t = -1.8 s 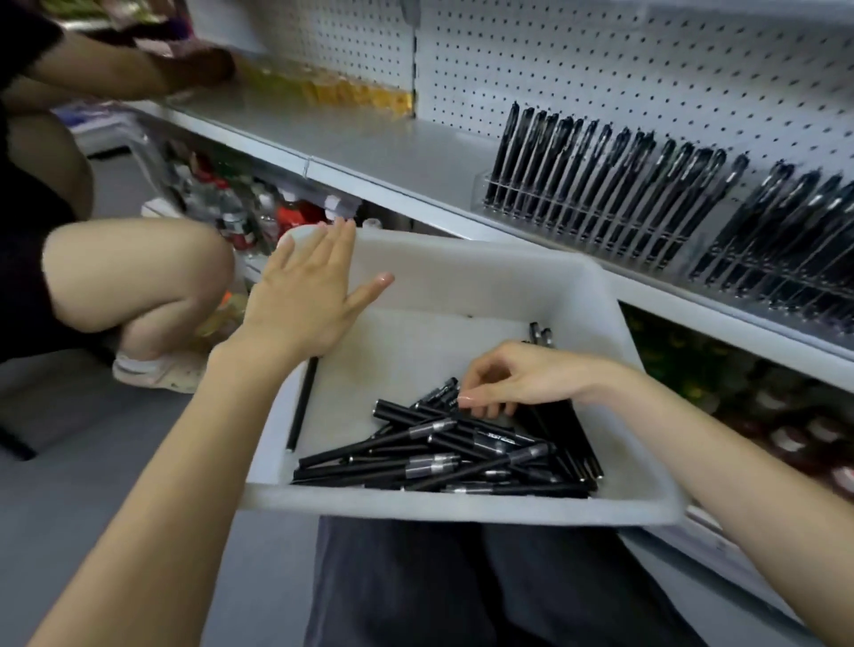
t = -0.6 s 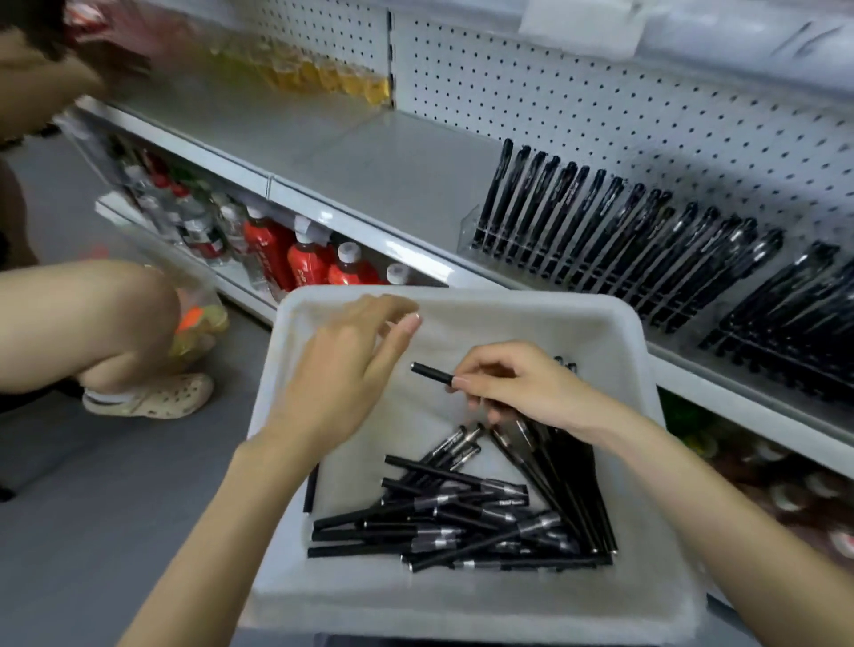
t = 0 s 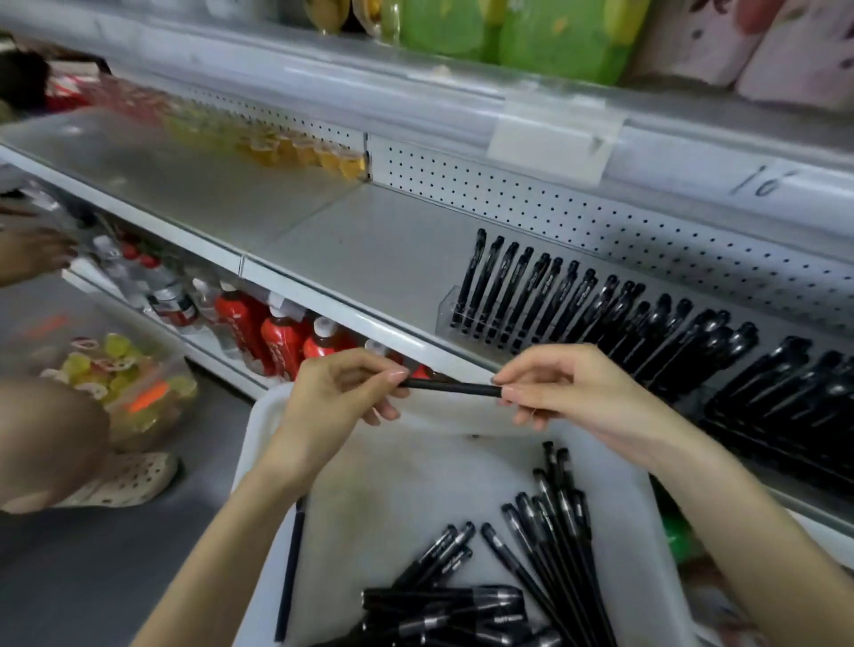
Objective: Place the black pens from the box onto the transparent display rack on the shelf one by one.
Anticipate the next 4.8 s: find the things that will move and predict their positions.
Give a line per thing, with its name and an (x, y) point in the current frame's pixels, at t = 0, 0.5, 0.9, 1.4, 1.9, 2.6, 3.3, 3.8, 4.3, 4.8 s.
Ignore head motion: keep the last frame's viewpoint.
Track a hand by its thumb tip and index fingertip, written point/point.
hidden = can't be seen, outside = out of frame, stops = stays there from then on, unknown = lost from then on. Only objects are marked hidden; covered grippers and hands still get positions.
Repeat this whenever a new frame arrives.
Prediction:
black pen: (470, 388) (479, 291) (487, 264) (469, 274) (460, 282) (463, 288) stops
black pen: (414, 567) (414, 567) (414, 567) (414, 567) (414, 567) (414, 567) (414, 567) (409, 549) (465, 467) (514, 303)
left hand: (398, 373)/(404, 378) (405, 299)/(415, 313) (446, 301)/(443, 280) (442, 303)/(443, 292) (440, 303)/(444, 292) (420, 284)/(418, 281) (383, 414)/(356, 367) (391, 410)/(369, 367) (392, 357)/(378, 334) (444, 322)/(440, 287)
right hand: (503, 398)/(491, 385) (514, 266)/(518, 242) (497, 242)/(516, 218) (476, 255)/(483, 239) (464, 255)/(470, 242) (514, 329)/(515, 312) (458, 528)/(460, 497) (457, 544)/(467, 532) (502, 477)/(504, 474) (523, 264)/(543, 243)

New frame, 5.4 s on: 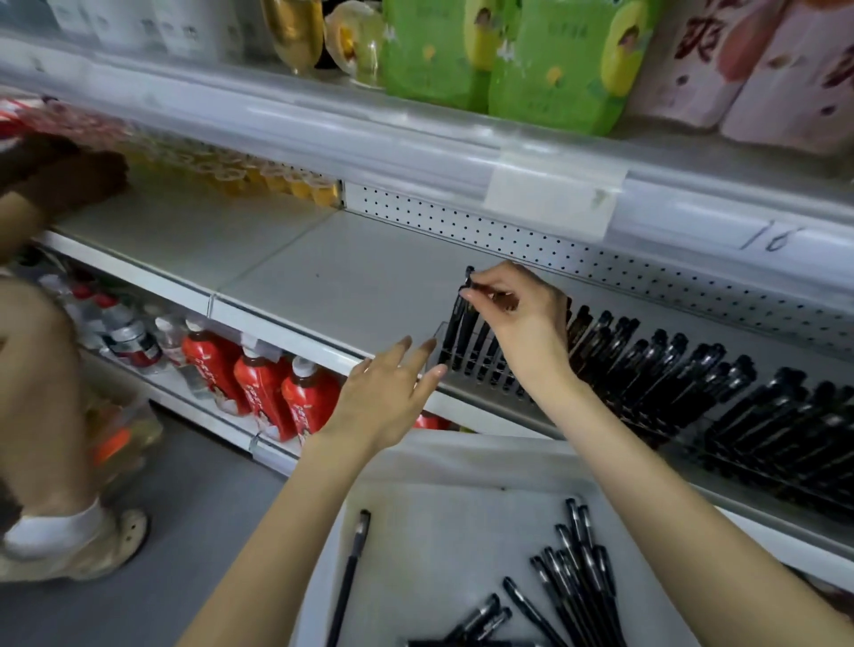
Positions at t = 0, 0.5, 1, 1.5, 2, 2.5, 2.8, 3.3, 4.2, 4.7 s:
white plastic box: (487, 550) (487, 550) (513, 624) (514, 625) (516, 623) (496, 559) stops
black pen: (348, 576) (348, 576) (348, 576) (344, 627) (363, 618) (461, 407) (475, 385) (509, 322) (483, 334) (482, 336)
left hand: (440, 367)/(434, 335) (417, 381)/(411, 348) (357, 452)/(341, 418) (340, 463)/(357, 451) (337, 465)/(357, 459) (446, 461)/(439, 420) (447, 431)/(462, 414) (443, 357)/(427, 319) (444, 356)/(423, 330) (399, 427)/(368, 381)
right hand: (467, 290)/(473, 285) (468, 309)/(473, 293) (386, 556)/(391, 511) (339, 610)/(351, 527) (359, 590)/(371, 542) (472, 371)/(495, 350) (496, 355)/(514, 321) (522, 304)/(540, 273) (486, 310)/(494, 291) (501, 350)/(504, 319)

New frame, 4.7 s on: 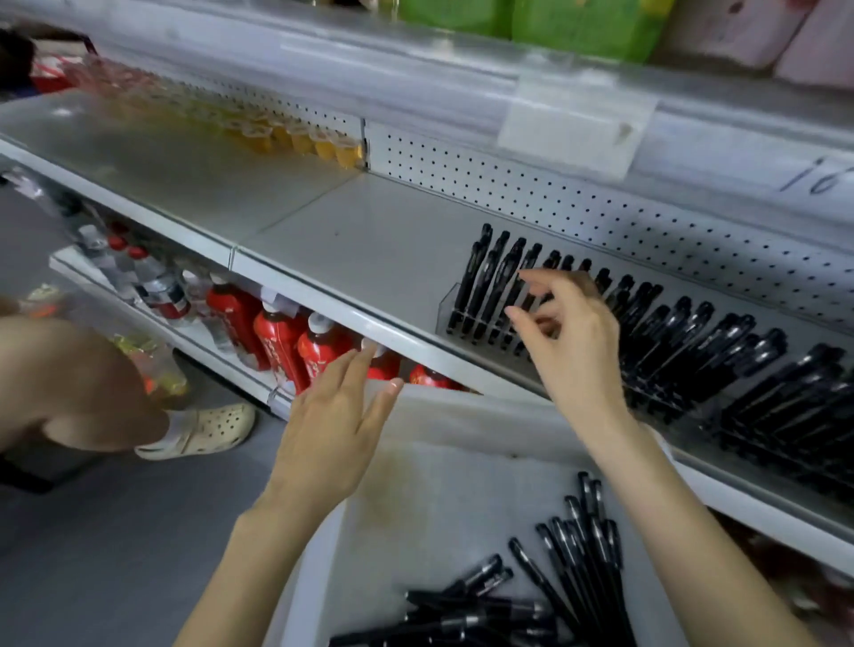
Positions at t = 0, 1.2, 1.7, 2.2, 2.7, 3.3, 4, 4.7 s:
white plastic box: (480, 531) (495, 572) (493, 517) (493, 517) (493, 517) (493, 517) (493, 517) (511, 566)
black pen: (546, 587) (567, 601) (521, 355) (547, 284) (530, 283) (509, 297) stops
black pen: (467, 582) (467, 582) (467, 582) (467, 582) (467, 582) (467, 582) (467, 582) (417, 589)
left hand: (400, 376)/(375, 333) (388, 408)/(364, 390) (498, 404)/(512, 377) (453, 322)/(433, 288) (463, 331)/(443, 287) (462, 333)/(443, 287) (426, 348)/(394, 309) (367, 458)/(358, 432)
right hand: (511, 308)/(517, 276) (535, 538)/(522, 520) (538, 320)/(555, 298) (567, 264)/(600, 244) (542, 258)/(565, 234) (510, 270)/(524, 252) (512, 394)/(519, 375) (455, 568)/(458, 567)

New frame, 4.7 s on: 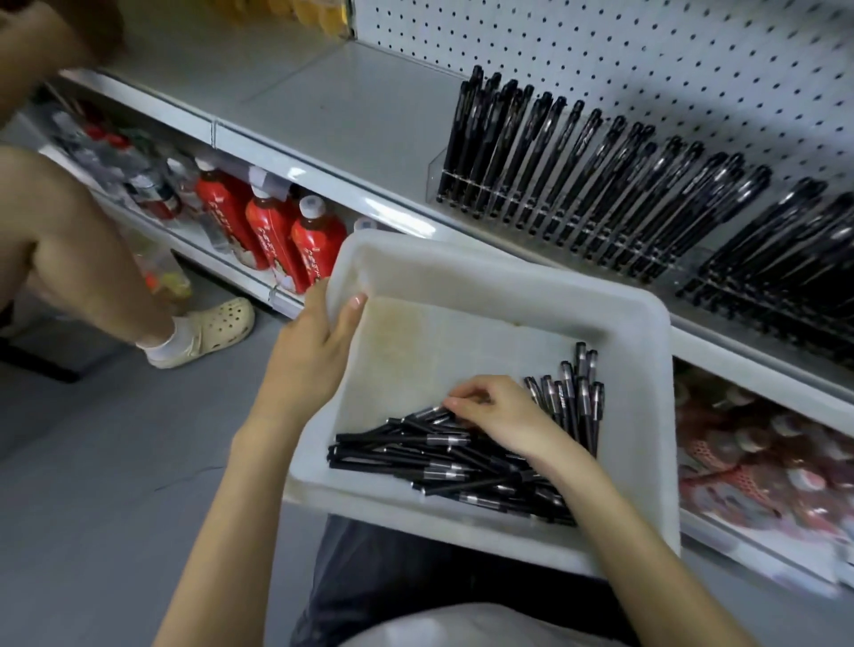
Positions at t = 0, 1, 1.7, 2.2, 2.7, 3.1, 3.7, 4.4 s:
white plastic box: (491, 403) (487, 385) (487, 385) (487, 385) (487, 385) (487, 385) (487, 385) (499, 411)
black pen: (407, 422) (385, 371) (506, 227) (563, 112) (518, 154) (514, 161) stops
black pen: (409, 417) (409, 417) (409, 417) (409, 417) (409, 417) (409, 417) (409, 417) (378, 413)
left hand: (356, 293)/(348, 278) (334, 263)/(317, 228) (495, 249)/(505, 244) (461, 157)/(427, 124) (461, 177)/(434, 147) (461, 177)/(434, 145) (388, 252)/(339, 201) (385, 285)/(337, 236)
right hand: (440, 403)/(443, 403) (423, 328)/(419, 316) (529, 187)/(532, 168) (582, 68)/(620, 25) (530, 104)/(545, 95) (519, 128)/(530, 108) (466, 319)/(471, 310) (405, 381)/(414, 365)

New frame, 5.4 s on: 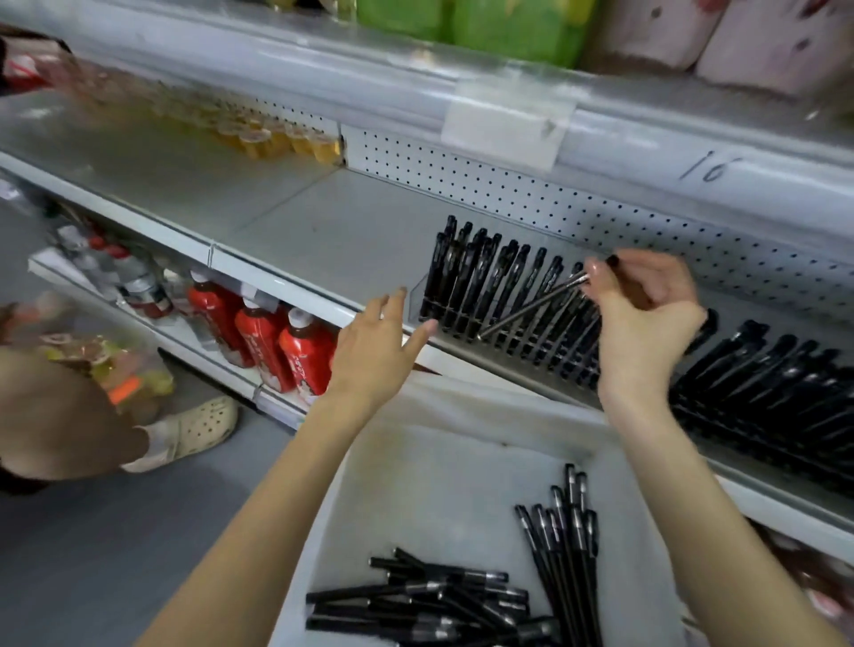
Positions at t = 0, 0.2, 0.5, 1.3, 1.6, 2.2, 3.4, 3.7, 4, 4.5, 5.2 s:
white plastic box: (480, 520) (480, 520) (480, 520) (480, 520) (480, 520) (479, 540) (486, 517) (478, 515) (495, 496) stops
black pen: (544, 299) (542, 279) (522, 289) (504, 300) stops
black pen: hidden hidden hidden hidden hidden (439, 569) (462, 515) (510, 418) (552, 293) (527, 306) (520, 311)
left hand: (431, 319)/(401, 283) (440, 319)/(412, 280) (444, 324)/(416, 279) (443, 325)/(415, 276) (440, 320)/(409, 273) (339, 486)/(313, 433) (359, 411)/(366, 411) (375, 371)/(356, 335) (442, 332)/(402, 279) (449, 340)/(418, 286) (448, 343)/(419, 287)
right hand: (588, 259)/(620, 253) (565, 246)/(596, 234) (541, 254)/(562, 240) (501, 281)/(525, 264) (508, 281)/(528, 255) (446, 575)/(461, 561) (486, 520)/(491, 520) (531, 407)/(547, 379) (571, 275)/(610, 254) (536, 280)/(553, 260) (531, 288)/(535, 272)

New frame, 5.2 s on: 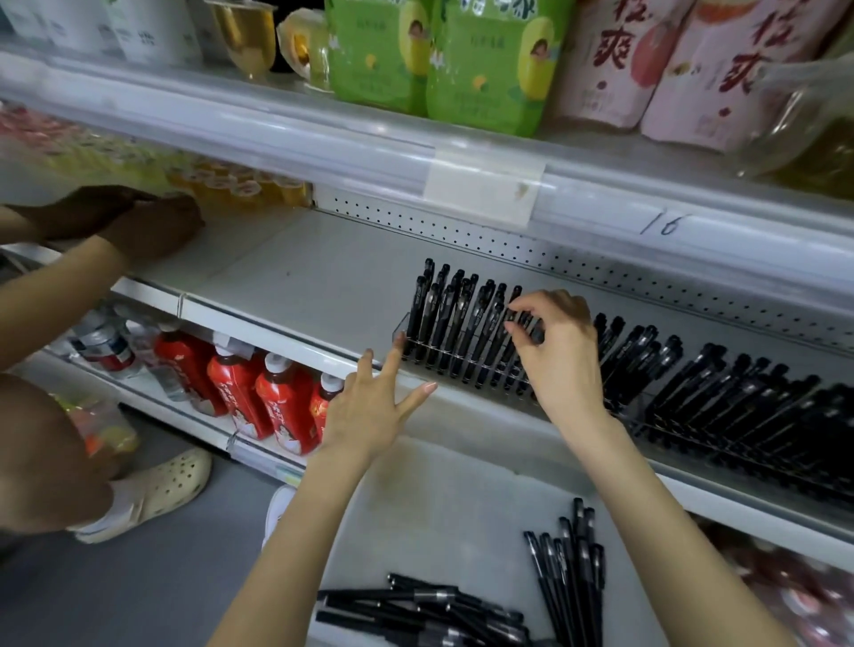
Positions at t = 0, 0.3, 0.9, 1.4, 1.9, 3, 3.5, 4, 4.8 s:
white plastic box: (494, 527) (494, 527) (489, 558) (489, 532) stops
black pen: (387, 595) (387, 595) (387, 608) (442, 536) (545, 384) (520, 343) (516, 339) (514, 345) hidden
left hand: (435, 383)/(401, 329) (420, 382)/(378, 338) (367, 455)/(364, 451) (364, 449)/(341, 425) (424, 366)/(385, 325) (436, 372)/(402, 320) (435, 371)/(402, 319) (434, 371)/(402, 320) (401, 466)/(367, 412)
right hand: (511, 326)/(513, 310) (527, 380)/(529, 365) (431, 596)/(448, 600) (474, 529)/(482, 525) (578, 349)/(598, 329) (522, 323)/(535, 307) (519, 317)/(531, 304) (517, 330)/(529, 314) (475, 618)/(484, 594)

